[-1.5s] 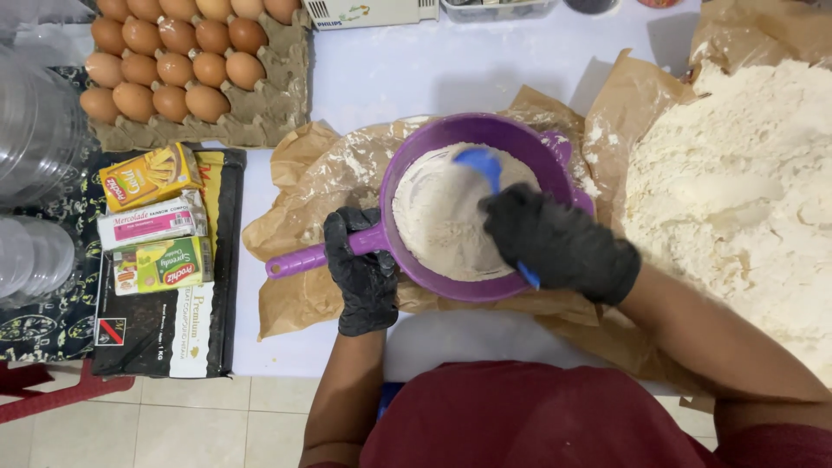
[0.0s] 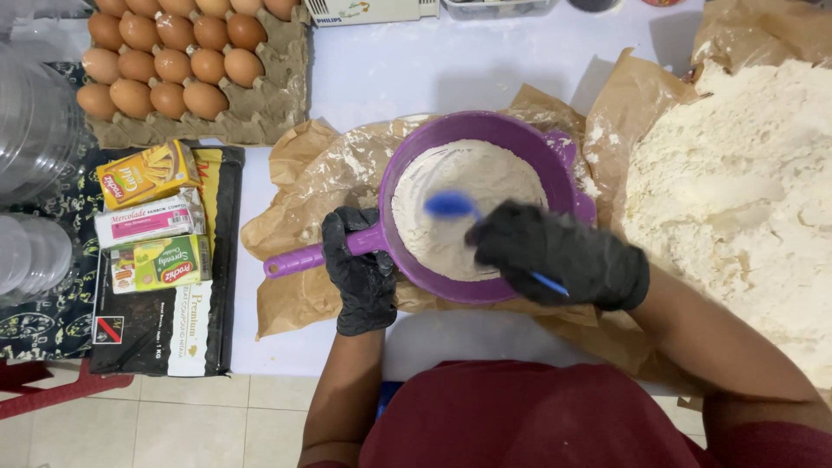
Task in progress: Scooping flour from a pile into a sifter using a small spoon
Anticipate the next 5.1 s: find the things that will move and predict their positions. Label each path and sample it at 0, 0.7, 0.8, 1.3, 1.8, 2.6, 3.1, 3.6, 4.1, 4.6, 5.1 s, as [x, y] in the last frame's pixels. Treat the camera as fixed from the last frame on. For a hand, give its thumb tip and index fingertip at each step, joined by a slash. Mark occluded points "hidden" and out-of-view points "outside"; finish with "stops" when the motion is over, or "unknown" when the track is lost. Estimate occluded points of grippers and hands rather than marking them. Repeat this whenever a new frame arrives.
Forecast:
small blue plastic spoon: [459, 205] [506, 153] [478, 194] [476, 223] [505, 164] [487, 158] [470, 250] [468, 254] [482, 225] [476, 210] [456, 234]
left hand: [327, 221]/[350, 224] [330, 221]/[353, 225] [330, 221]/[353, 225] [328, 221]/[350, 224] [328, 219]/[351, 223] [325, 223]/[347, 224] [328, 222]/[348, 220] [328, 220]/[351, 221] [328, 220]/[351, 221] [330, 222]/[352, 222] [344, 226]/[353, 229]
right hand: [509, 281]/[479, 258] [520, 227]/[501, 193] [516, 253]/[493, 221] [531, 291]/[496, 274] [527, 253]/[502, 213] [505, 292]/[475, 277] [512, 284]/[490, 282] [514, 289]/[491, 293] [513, 277]/[484, 255] [501, 294]/[475, 283] [495, 276]/[471, 259]

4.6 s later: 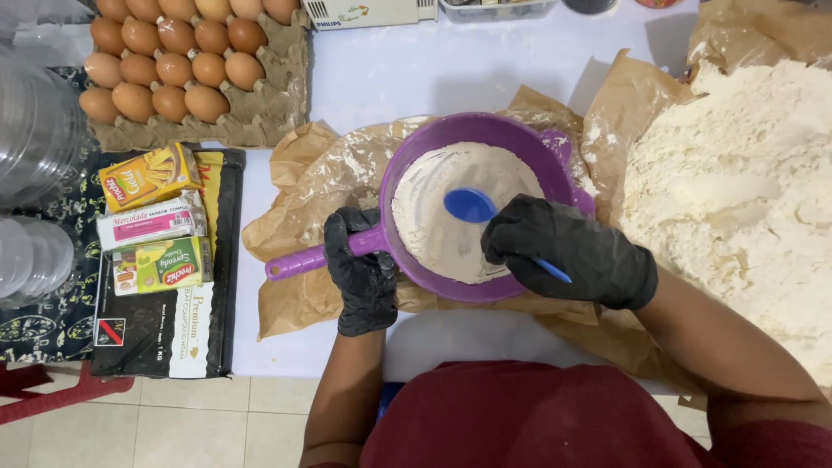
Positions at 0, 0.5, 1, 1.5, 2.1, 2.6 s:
small blue plastic spoon: [477, 208] [457, 231] [452, 230] [482, 214] [470, 239] [478, 165]
right hand: [501, 291]/[476, 280] [496, 273]/[471, 256] [488, 272]/[467, 262] [508, 189]/[503, 213] [492, 226]/[486, 236] [499, 167]/[490, 173]

